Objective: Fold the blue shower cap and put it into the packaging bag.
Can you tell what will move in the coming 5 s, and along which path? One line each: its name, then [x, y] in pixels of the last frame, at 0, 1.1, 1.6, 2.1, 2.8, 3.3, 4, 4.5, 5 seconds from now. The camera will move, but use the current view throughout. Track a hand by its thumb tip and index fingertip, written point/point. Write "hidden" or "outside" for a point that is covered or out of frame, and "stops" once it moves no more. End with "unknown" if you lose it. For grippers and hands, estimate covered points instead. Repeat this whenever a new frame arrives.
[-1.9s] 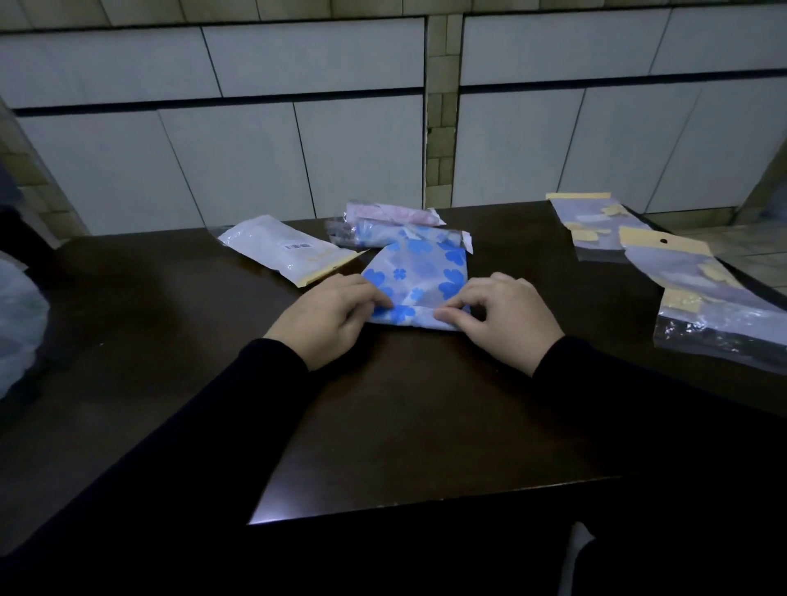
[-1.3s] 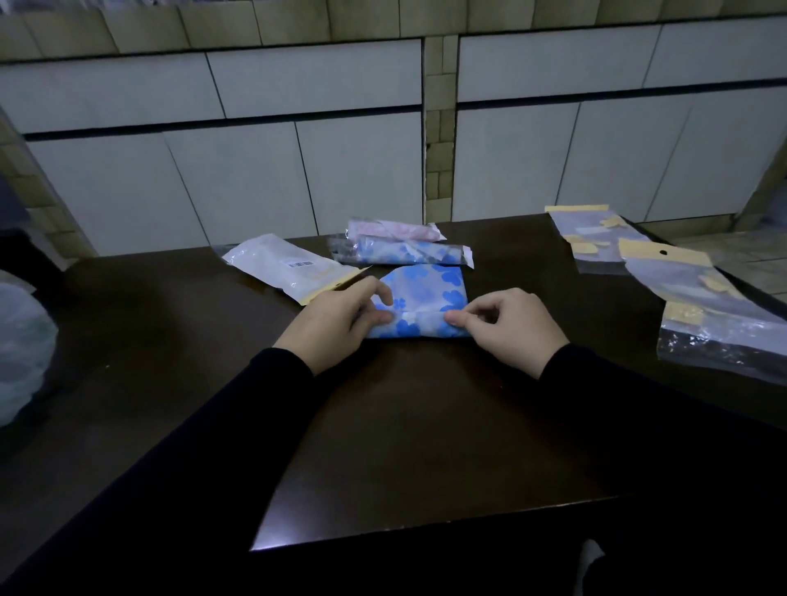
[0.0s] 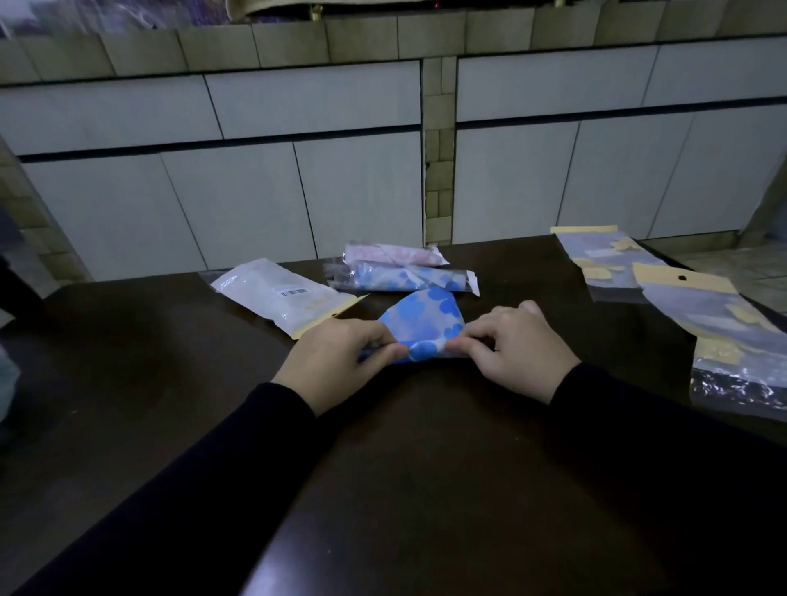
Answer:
blue floral shower cap: [422, 327] [422, 332] [424, 327] [428, 329] [431, 330] [429, 327] [438, 329] [536, 315] [544, 312]
packaging bag with yellow header: [723, 334] [723, 334] [723, 334] [723, 334] [723, 334] [723, 334] [723, 334] [753, 341] [721, 323]
left hand: [406, 348]/[393, 351] [412, 357]/[405, 335] [403, 320]/[396, 329] [402, 319]/[411, 323] [411, 313]/[411, 318] [411, 313]/[424, 309] [435, 335]/[435, 319] [535, 327]/[532, 311] [544, 321]/[542, 307]
right hand: [443, 335]/[449, 348] [434, 344]/[435, 325] [435, 312]/[439, 323] [435, 311]/[445, 315] [444, 310]/[447, 313] [440, 314]/[442, 310] [448, 325]/[438, 310] [635, 334]/[647, 290] [667, 314]/[657, 306]

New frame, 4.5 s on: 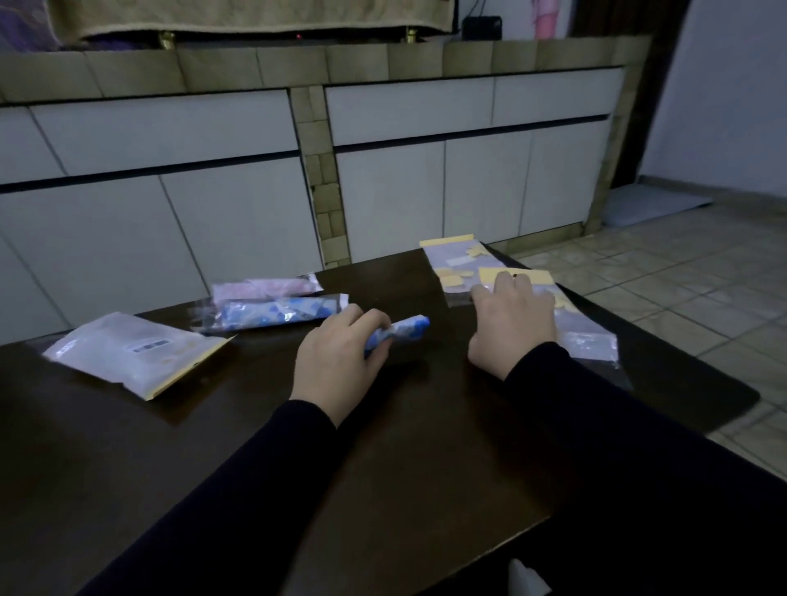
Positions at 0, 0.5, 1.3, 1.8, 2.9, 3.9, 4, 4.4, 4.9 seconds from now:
blue floral shower cap: [390, 332] [398, 327] [251, 339] [269, 343] [273, 382] [266, 386] [276, 385] [275, 376] [272, 387]
packaging bag with yellow header: [563, 322] [543, 311] [382, 327] [393, 340] [413, 359] [404, 351] [400, 349] [389, 358] [376, 358]
left hand: [390, 343]/[386, 328] [399, 336]/[397, 323] [255, 348]/[247, 334] [272, 352]/[268, 340] [275, 377]/[267, 382] [261, 383]/[251, 382] [273, 383]/[267, 384] [259, 387]/[253, 370] [269, 359]/[270, 368]
right hand: [474, 333]/[479, 294] [490, 314]/[486, 307] [372, 364]/[372, 353] [335, 384]/[301, 364] [323, 357]/[322, 340] [316, 368]/[313, 347] [310, 374]/[307, 353] [316, 358]/[313, 330] [317, 377]/[303, 351]

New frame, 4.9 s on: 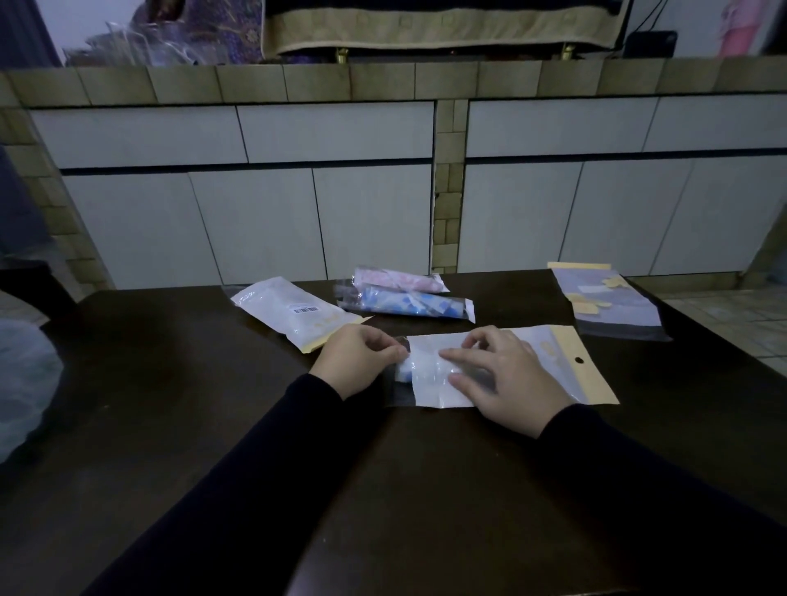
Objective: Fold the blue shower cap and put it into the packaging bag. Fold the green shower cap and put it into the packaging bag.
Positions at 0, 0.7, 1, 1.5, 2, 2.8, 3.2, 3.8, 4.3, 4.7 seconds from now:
packaging bag with yellow header: [507, 366] [497, 328] [504, 323] [516, 320] stops
pale green shower cap: [26, 381] [26, 381] [26, 381] [26, 381] [130, 360] [381, 350] [368, 387] [394, 361] [373, 381] [379, 387]
left hand: [406, 343]/[405, 351] [396, 351]/[390, 333] [392, 357]/[389, 350] [25, 385]/outside outside [295, 314]/[288, 328] [283, 315]/[247, 330] [292, 313]/[283, 333] [302, 345]/[303, 319] [305, 336]/[306, 329]
right hand: [447, 370]/[435, 343] [481, 331]/[468, 312] [431, 349]/[420, 325] [89, 387]/[79, 334] [4, 401]/[15, 387] [397, 307]/[394, 319] [376, 329]/[337, 282] [406, 290]/[413, 295] [356, 287]/[352, 296] [392, 281]/[385, 294]

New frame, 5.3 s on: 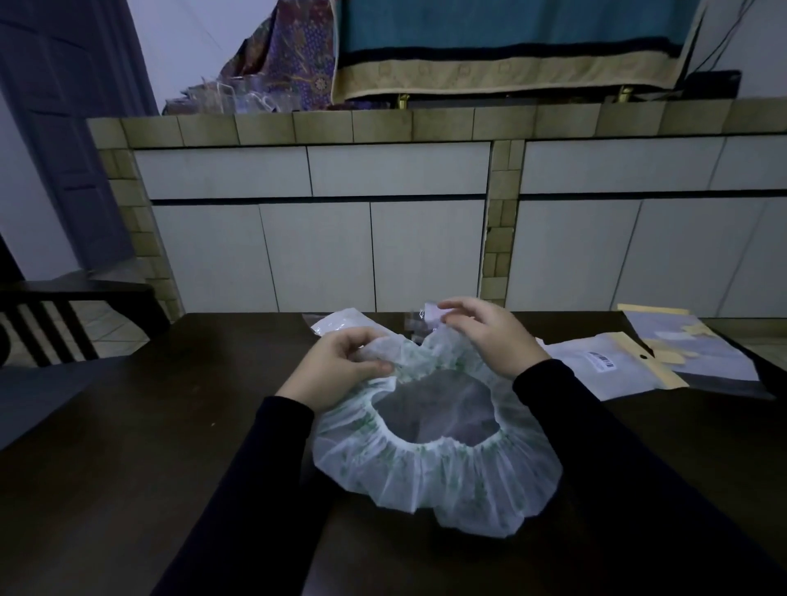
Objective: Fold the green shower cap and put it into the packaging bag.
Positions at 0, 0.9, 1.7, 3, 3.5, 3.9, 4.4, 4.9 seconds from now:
pale green shower cap: [437, 428] [436, 429] [447, 431] [426, 447] [422, 474] [427, 487] [426, 482] [440, 514]
left hand: [393, 370]/[398, 353] [392, 347]/[396, 349] [370, 364]/[370, 347] [354, 339]/[323, 378] [421, 403]/[391, 367] [424, 454]/[363, 442] [417, 481]/[372, 416] [402, 534]/[390, 500]
right hand: [443, 315]/[434, 310] [434, 313]/[431, 315] [507, 360]/[497, 337] [470, 320]/[472, 342] [461, 399]/[448, 390] [443, 437]/[437, 385] [419, 465]/[430, 418] [472, 539]/[486, 507]

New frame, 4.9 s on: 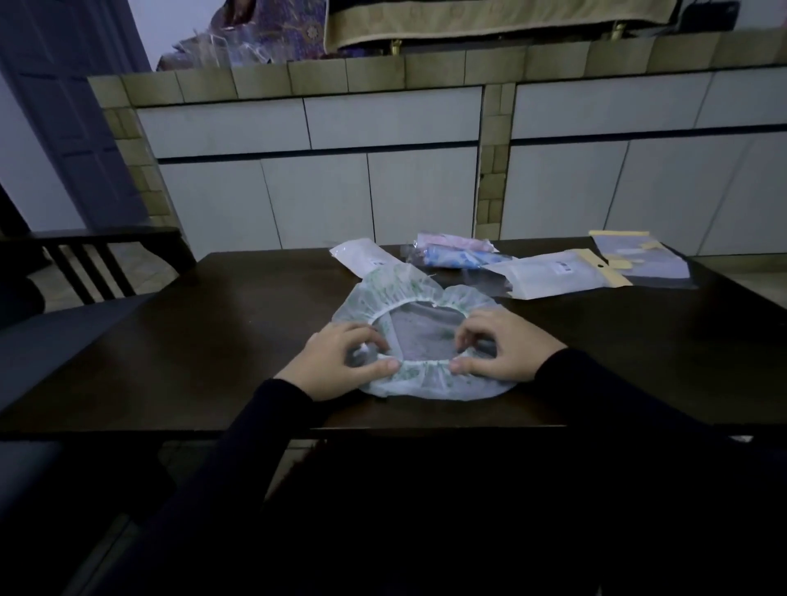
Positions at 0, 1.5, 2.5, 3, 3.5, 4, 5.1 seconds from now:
pale green shower cap: [422, 337] [424, 321] [422, 320] [408, 323] [396, 340] [410, 341] [431, 329]
left hand: [398, 366]/[390, 355] [371, 289]/[367, 303] [411, 316]/[414, 297] [404, 344]/[394, 300] [391, 369]/[392, 331] [416, 345]/[403, 333] [443, 384]/[429, 368]
right hand: [447, 366]/[460, 355] [455, 276]/[456, 291] [434, 276]/[445, 285] [409, 316]/[416, 297] [422, 322]/[411, 301] [411, 328]/[413, 300] [456, 362]/[450, 366]

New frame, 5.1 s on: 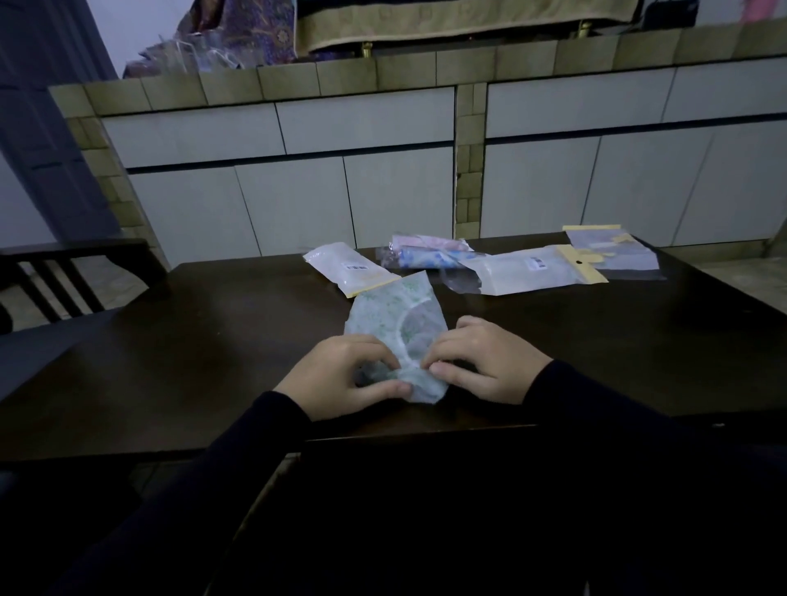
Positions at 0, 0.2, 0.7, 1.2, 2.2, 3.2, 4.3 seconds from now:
left hand: [412, 390]/[400, 373] [415, 360]/[401, 371] [414, 380]/[395, 389] [404, 375]/[415, 373] [410, 374]/[409, 373] [381, 351]/[383, 345] [393, 365]/[392, 350]
right hand: [425, 367]/[421, 370] [426, 390]/[430, 365] [434, 367]/[450, 388] [433, 364]/[452, 377] [426, 359]/[441, 367] [427, 331]/[438, 347] [422, 355]/[424, 347]

